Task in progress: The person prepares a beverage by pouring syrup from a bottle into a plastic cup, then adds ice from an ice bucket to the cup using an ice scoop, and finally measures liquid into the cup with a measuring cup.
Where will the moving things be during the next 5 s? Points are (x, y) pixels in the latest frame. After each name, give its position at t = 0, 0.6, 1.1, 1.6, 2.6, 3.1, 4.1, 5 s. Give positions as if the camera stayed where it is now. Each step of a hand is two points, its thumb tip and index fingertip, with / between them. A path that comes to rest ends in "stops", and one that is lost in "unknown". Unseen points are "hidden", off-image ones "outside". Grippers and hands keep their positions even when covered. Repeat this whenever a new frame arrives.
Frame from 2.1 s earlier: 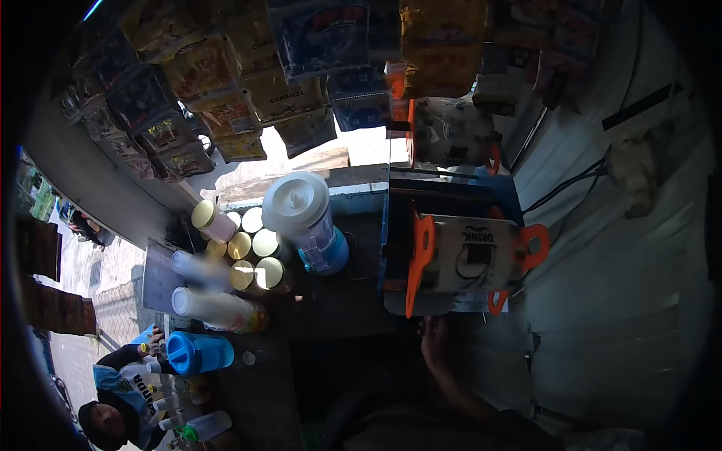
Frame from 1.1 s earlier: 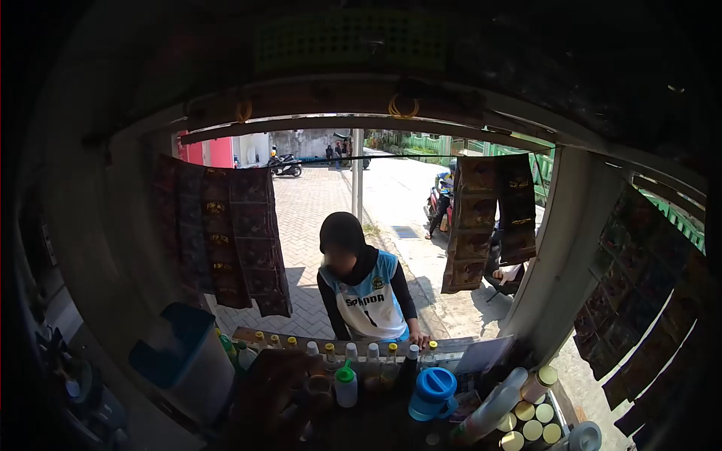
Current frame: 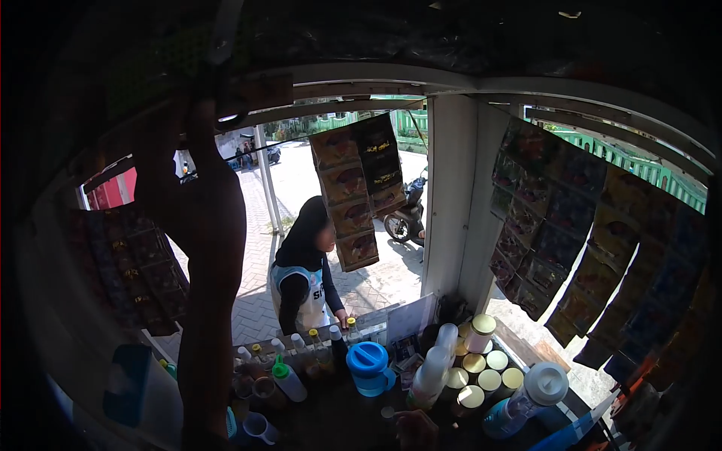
black-handled scissors: (220, 68) (464, 412) outside (366, 450) outside (324, 370) hidden hidden
left hand: (197, 110)/(186, 90) (450, 434)/(453, 426) (407, 445)/(410, 445) (366, 427)/(368, 435) (358, 446)/(361, 446) (321, 416)/(320, 403) (291, 61)/(286, 61) (261, 270)/(291, 277)
right hand: (401, 417)/(398, 419) (456, 424)/(452, 421) outside outside outside (326, 426)/(322, 417) (356, 445)/(351, 430) outside

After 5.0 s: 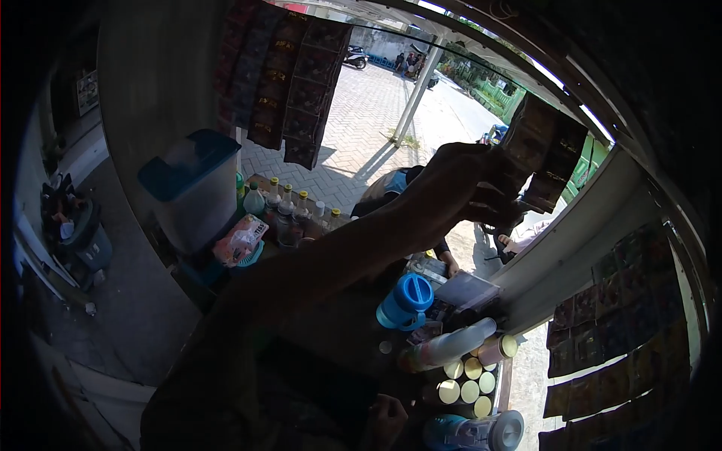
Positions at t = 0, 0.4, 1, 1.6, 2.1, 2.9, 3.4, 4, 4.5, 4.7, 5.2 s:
squeeze bottle with green cap: (334, 259) (334, 259) (334, 259) (334, 259) (337, 255) (289, 289) stops
blue lidded pitcher: (405, 302) (405, 302) (405, 302) (405, 302) (405, 302) (405, 302) (409, 300) (413, 316) stops
white bottle cap: (375, 232) (375, 232) (375, 232) (375, 232) (375, 232) (375, 232) (375, 232) (375, 232) (375, 232) (375, 232) (372, 251)
left hand: (505, 152)/(512, 177) (205, 298)/(246, 301) (114, 182)/(124, 178) (216, 284)/(221, 282) (230, 292)/(229, 289) (292, 288)/(290, 248) (264, 278)/(252, 253) (197, 320)/(197, 322) (204, 344)/(201, 345) (213, 378)/(210, 379) (217, 403)/(212, 402)
right hand: (383, 398)/(378, 397) (350, 382)/(347, 384) (261, 335)/(262, 337) (287, 293)/(302, 287) (321, 249)/(349, 241) (305, 299)/(321, 280) (392, 285)/(437, 281) (401, 305)/(441, 290) (473, 330)/(490, 336) (483, 312)/(502, 318) (368, 232)/(374, 220)

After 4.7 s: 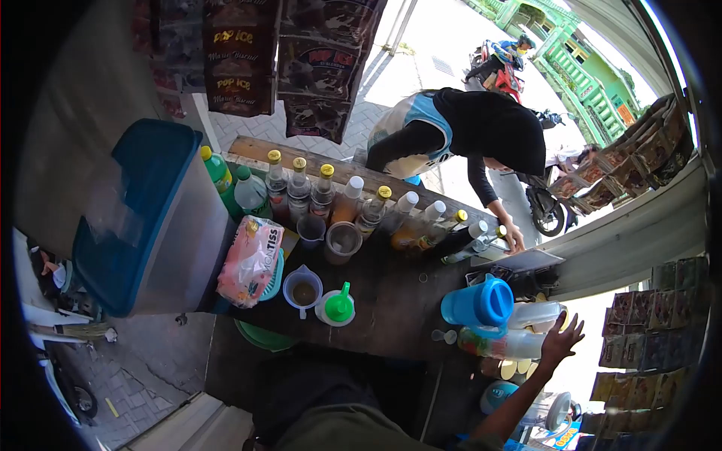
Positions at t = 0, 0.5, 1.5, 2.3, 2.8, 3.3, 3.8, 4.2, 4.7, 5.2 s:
glass bottle of yellow syrup: (415, 228) (412, 230) (405, 316) (414, 329) (421, 310) stops
white bottle cap: (435, 210) (438, 241) (442, 308) (440, 325) (450, 307) stops
clear plastic cup: hidden hidden hidden hidden (574, 346) (583, 351) (468, 413) (394, 446) (409, 442) (413, 445)
clear plastic cup: hidden hidden hidden hidden (576, 345) (584, 352) (470, 411) (401, 441) (413, 439) (426, 442)
left hand: (276, 422)/(272, 421) (289, 441)/(282, 439) (250, 373)/(259, 372) (410, 325)/(429, 315) (400, 339)/(389, 325) (543, 381)/(552, 337) (471, 429)/(466, 393) outside/(391, 427) outside/(399, 426) outside/(413, 434)
right hand: (561, 312)/(574, 314) (429, 213)/(434, 193) (445, 297)/(452, 301) (485, 362)/(509, 348) (566, 351)/(587, 339) (588, 358)/(601, 350) (502, 406)/(492, 383) outside/(405, 421) outside/(414, 416) (424, 430)/(426, 423)

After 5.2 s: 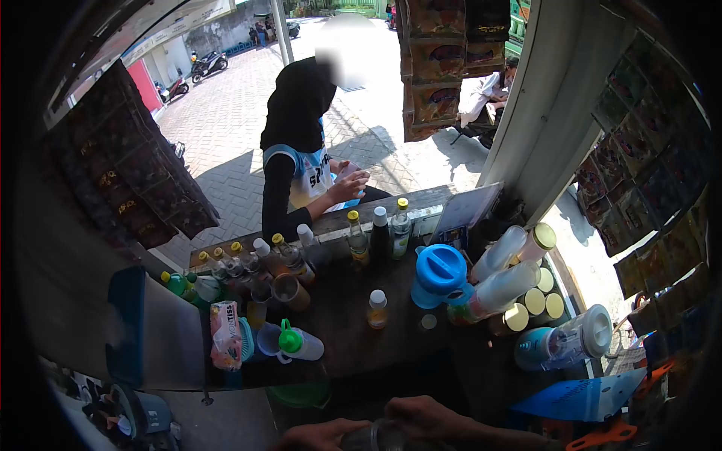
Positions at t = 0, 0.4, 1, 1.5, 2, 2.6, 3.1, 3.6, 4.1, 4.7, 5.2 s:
glass bottle of yellow syrup: (377, 312) (377, 312) (377, 312) (377, 312) (377, 312) (377, 312) (378, 310) (380, 309) (370, 426) (371, 390) (377, 378)
white bottle cap: (378, 299) (378, 299) (378, 299) (378, 299) (378, 299) (378, 299) (373, 297) (367, 304) (364, 344) (359, 395) (363, 379)
clear plastic cup: (363, 439) (348, 397) (337, 356) (317, 402) (286, 415) (333, 362) (335, 357) stops
clear plastic cup: (389, 434) (453, 323) (516, 281) (516, 278) (516, 278) (516, 278) (516, 278) (516, 278) hidden hidden hidden
small metal measuring cup: hidden hidden hidden hidden (347, 284) (380, 347) stops
left hand: outside/(383, 430) (346, 414)/(347, 384) (351, 364)/(323, 351) (326, 412)/(304, 392) (299, 422)/(276, 409) (344, 372)/(324, 355) (333, 390)/(312, 377) (303, 426)/(297, 423) outside/(361, 445) (333, 400)/(355, 391) (373, 388)/(357, 363)
right hand: (388, 423)/(390, 415) (491, 328)/(496, 324) (503, 307)/(508, 305) (336, 316)/(334, 299) (334, 295)/(335, 278) (380, 362)/(383, 357) (364, 321)/(389, 296) (383, 327)/(396, 298) outside/(340, 426) (363, 407)/(361, 384) (367, 394)/(370, 371)

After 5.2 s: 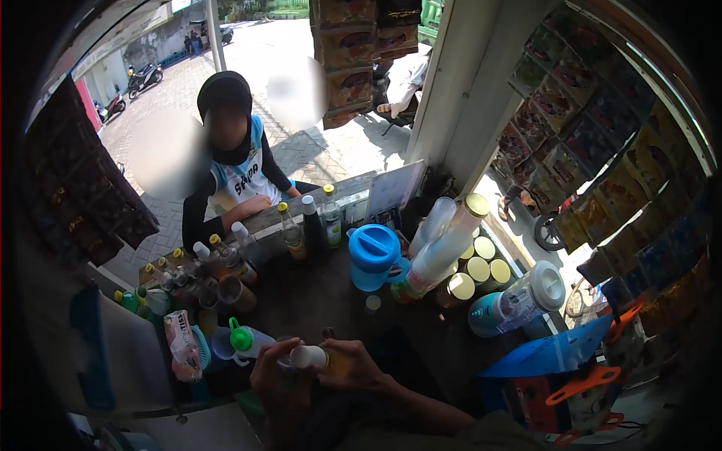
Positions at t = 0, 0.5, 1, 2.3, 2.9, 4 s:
glass bottle of yellow syrup: (328, 361) (333, 364) (357, 354) stops
white bottle cap: (307, 357) (294, 359) (223, 382) (247, 378) stops
left hand: (319, 366)/(296, 340) (313, 367)/(292, 342) (228, 382)/(217, 381) (344, 364)/(341, 348) stops
right hand: (320, 377)/(318, 353) (312, 376)/(311, 356) (343, 360)/(354, 349) (355, 366)/(364, 355) stops

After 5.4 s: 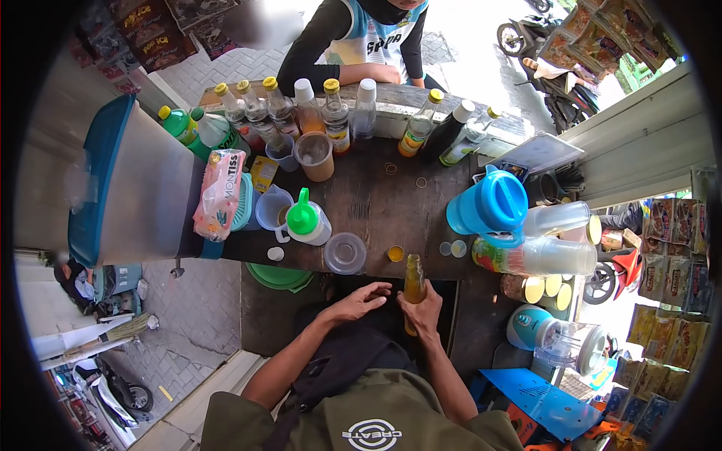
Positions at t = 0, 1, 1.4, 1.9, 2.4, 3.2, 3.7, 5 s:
glass bottle of yellow syrup: (414, 291) (511, 311) (505, 312) stops
clear plastic cup: (345, 253) (345, 253) (345, 253) (359, 252) (381, 244) stops
small metal measuring cup: (395, 255) (395, 255) (397, 257) (403, 258) (411, 259) (409, 243) (393, 246) (410, 233)
left hand: (384, 300)/(389, 285) (328, 284)/(312, 259) (338, 283)/(321, 255) (360, 266)/(347, 240) (371, 266)/(357, 237) (247, 342)/(248, 344) (257, 314)/(256, 316) (298, 306)/(298, 308)
right hand: (401, 293)/(415, 288) (490, 306)/(506, 315) (391, 262)/(411, 251) (394, 258)/(407, 250) (407, 269)/(413, 252) (400, 249)/(411, 243) (391, 253)/(402, 249) (378, 306)/(395, 299)

